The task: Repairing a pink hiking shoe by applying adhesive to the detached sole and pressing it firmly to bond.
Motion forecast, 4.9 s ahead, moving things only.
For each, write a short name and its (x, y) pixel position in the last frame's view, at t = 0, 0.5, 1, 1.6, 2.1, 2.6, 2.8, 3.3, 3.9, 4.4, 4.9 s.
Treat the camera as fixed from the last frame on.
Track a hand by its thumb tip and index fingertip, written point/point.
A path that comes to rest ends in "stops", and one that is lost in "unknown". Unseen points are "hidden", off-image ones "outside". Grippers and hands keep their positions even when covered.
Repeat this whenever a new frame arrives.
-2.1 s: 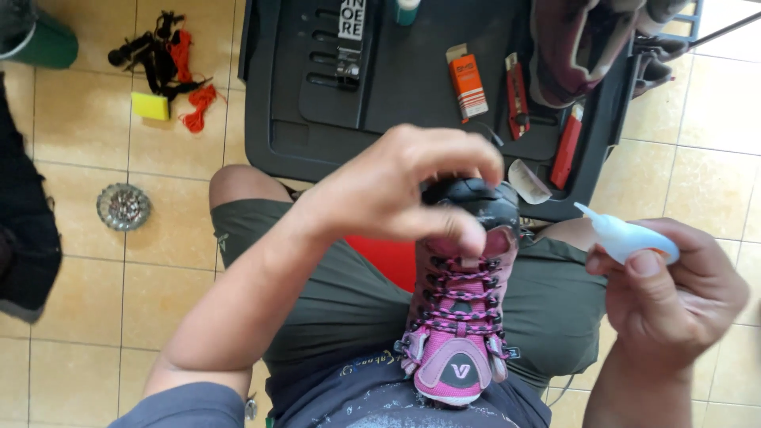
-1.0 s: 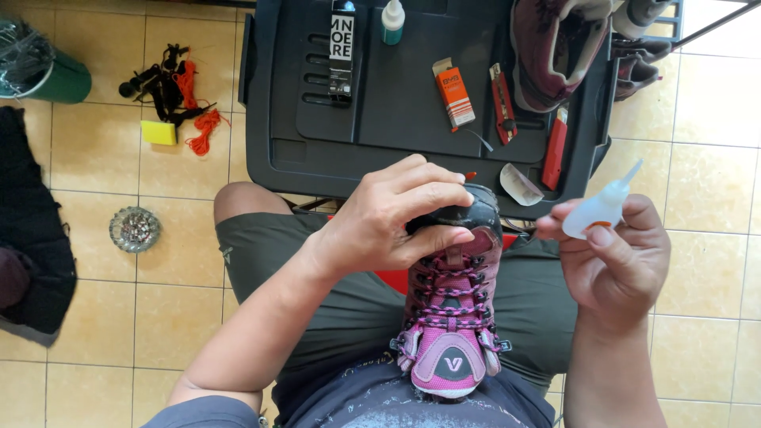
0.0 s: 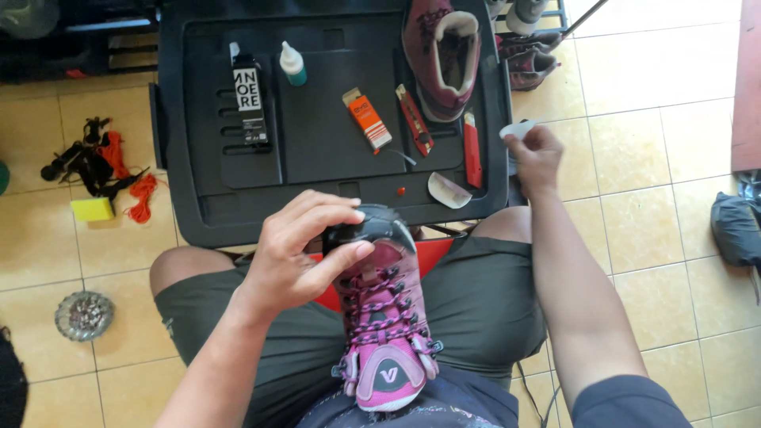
pink hiking shoe with black toe cap: (383, 307) (385, 293) (379, 303) (381, 326) (378, 331) (380, 333) (382, 333) (381, 331) (382, 327) stops
translucent glue bottle with thin nozzle: (516, 131) (506, 136) (497, 141) stops
left hand: (368, 245)/(357, 221) (367, 235)/(364, 211) (368, 241)/(359, 217) (387, 267)/(380, 243) (393, 271)/(386, 251) (393, 268)/(396, 253) (396, 269)/(395, 250) (395, 266)/(396, 248) (398, 263)/(394, 241) (398, 264)/(390, 241) (398, 261)/(396, 244)
right hand: (507, 135)/(519, 142) (494, 143)/(506, 150) (516, 169)/(533, 161) (389, 278)/(391, 238) (399, 281)/(402, 252) (405, 276)/(404, 252) (405, 274)/(408, 251) (404, 275)/(406, 245) (402, 272)/(406, 236) (405, 270)/(408, 236) (409, 265)/(411, 238)

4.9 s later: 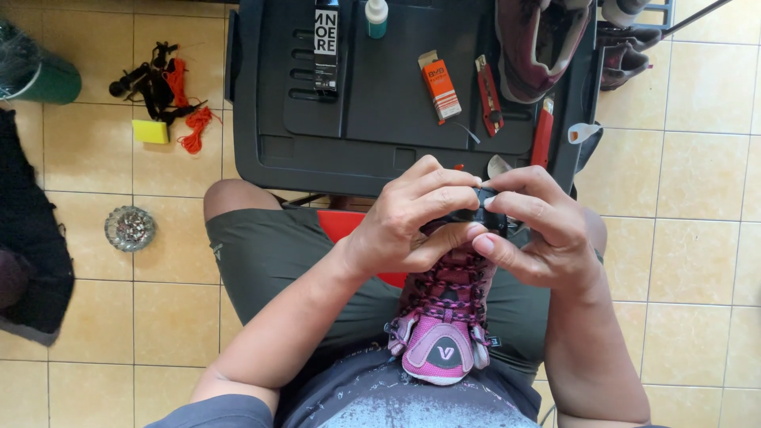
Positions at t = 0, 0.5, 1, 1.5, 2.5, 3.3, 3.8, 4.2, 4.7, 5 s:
pink hiking shoe with black toe cap: (448, 289) (448, 288) (450, 281) (448, 275) (455, 264) (455, 265) (452, 266) (447, 265) stops
left hand: (481, 228)/(484, 209) (480, 226)/(476, 208) (481, 218)/(474, 178) (476, 218)/(458, 147) (481, 193)/(474, 166) (478, 194)/(478, 170) (477, 194)/(475, 172) (477, 203)/(467, 166) (473, 199)/(460, 175) (472, 199)/(461, 176)
right hand: (482, 237)/(491, 209) (476, 233)/(485, 205) (479, 229)/(491, 191) (481, 228)/(486, 183) (492, 210)/(496, 167) (488, 212)/(491, 168) (485, 211)/(488, 169) (474, 217)/(477, 166) (466, 224)/(471, 166) (464, 228)/(476, 162)

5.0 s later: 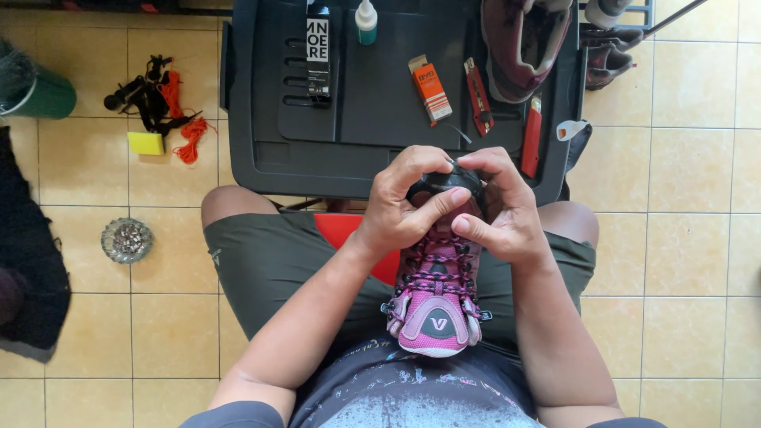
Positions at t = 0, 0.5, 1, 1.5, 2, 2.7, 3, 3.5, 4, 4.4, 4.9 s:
right hand: (456, 222)/(465, 158) (460, 214)/(463, 173) (465, 224)/(465, 177) (469, 226)/(468, 173) (470, 220)/(465, 168) (473, 217)/(468, 168) (474, 217)/(469, 169) (476, 217)/(469, 169) (474, 216)/(468, 169) (472, 216)/(466, 169) (467, 212)/(465, 162)

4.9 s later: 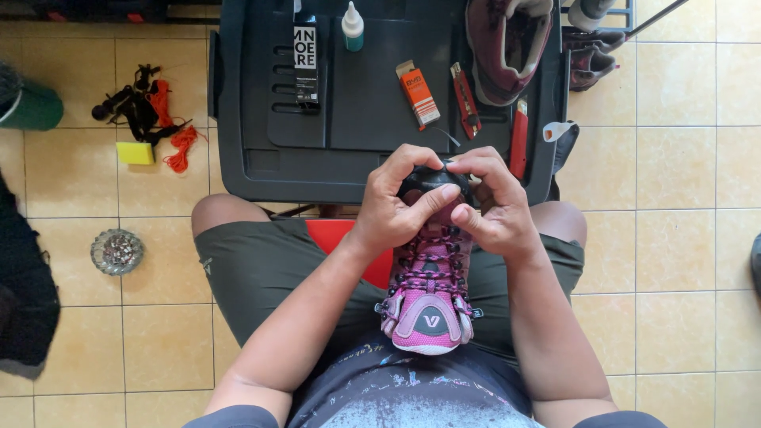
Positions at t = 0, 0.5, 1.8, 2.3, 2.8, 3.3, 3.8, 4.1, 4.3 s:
pink hiking shoe with black toe cap: (430, 260) (432, 255) (440, 270) (438, 270) (438, 269) (440, 270) (451, 265) stops
left hand: (452, 187)/(441, 166) (452, 190)/(430, 151) (443, 166)/(444, 163) (435, 161)/(433, 170) (426, 185)/(440, 148) (431, 219)/(452, 157) (438, 215)/(458, 160) (431, 185)/(452, 157) (420, 162)/(446, 159)
right hand: (455, 213)/(452, 164) (447, 204)/(455, 161) (466, 191)/(466, 161) (461, 195)/(461, 162) (462, 196)/(462, 163) (465, 199)/(467, 167) (532, 181)/(557, 158) (561, 153)/(596, 139) (539, 145)/(570, 130)

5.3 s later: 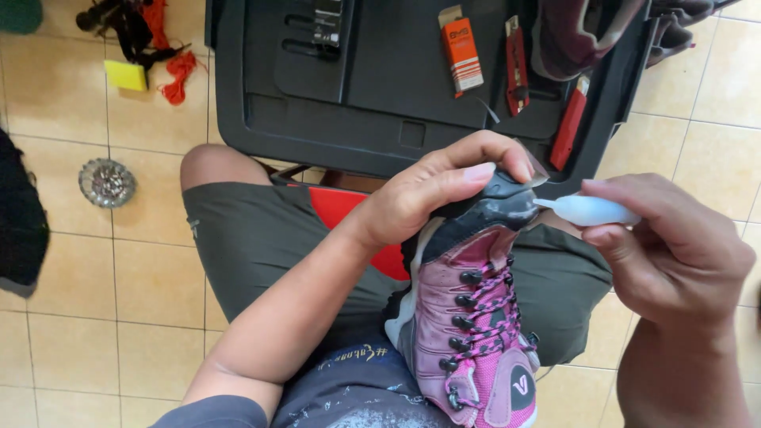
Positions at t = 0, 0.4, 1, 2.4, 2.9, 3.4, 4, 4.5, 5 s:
pink hiking shoe with black toe cap: (467, 304) (440, 305) (431, 312) (428, 324) (427, 326) (425, 326) (423, 327) stops
translucent glue bottle with thin nozzle: (591, 210) (547, 204) (578, 218) (631, 240) (633, 242) (635, 244) (633, 239) (635, 243) (656, 243)
left hand: (485, 171)/(521, 180) (468, 175)/(505, 178) (467, 184)/(509, 186) (472, 203)/(516, 200) (473, 205)/(516, 202) (471, 206)/(515, 203) (468, 205)/(510, 200) (468, 209)/(510, 204) (459, 208)/(504, 200)
right hand: (592, 230)/(597, 186) (586, 218)/(591, 181) (623, 228)/(614, 190) (668, 248)/(666, 216) unknown

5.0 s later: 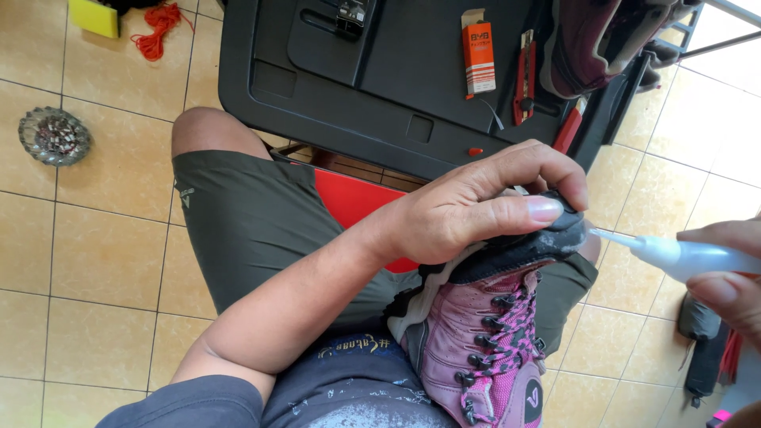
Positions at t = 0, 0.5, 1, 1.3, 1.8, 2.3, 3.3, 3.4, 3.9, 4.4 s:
pink hiking shoe with black toe cap: (485, 323) (493, 309) (501, 311) (499, 311) (515, 308) (510, 300) (507, 310) (511, 314) (489, 312) (484, 319)
translucent glue bottle with thin nozzle: (687, 258) (705, 233) (702, 236) (713, 230) (688, 167) (609, 152) (627, 158) stops
left hand: (550, 206)/(582, 204) (537, 180)/(560, 186) (539, 191)/(559, 183) (536, 192)/(549, 170) (536, 188)/(548, 177) (521, 183)/(536, 172) (529, 185)/(548, 175) (537, 194)/(556, 184) (515, 180)/(534, 165) (512, 186)/(526, 153)
right hand: (693, 266)/(679, 239) (683, 254)/(694, 220) (665, 251)/(675, 214) (668, 238)/(676, 211) (642, 162)/(660, 168) (581, 151)/(592, 158) (582, 208)/(593, 203) (574, 202)/(580, 191) (609, 211)/(554, 189) (628, 223)/(551, 201)

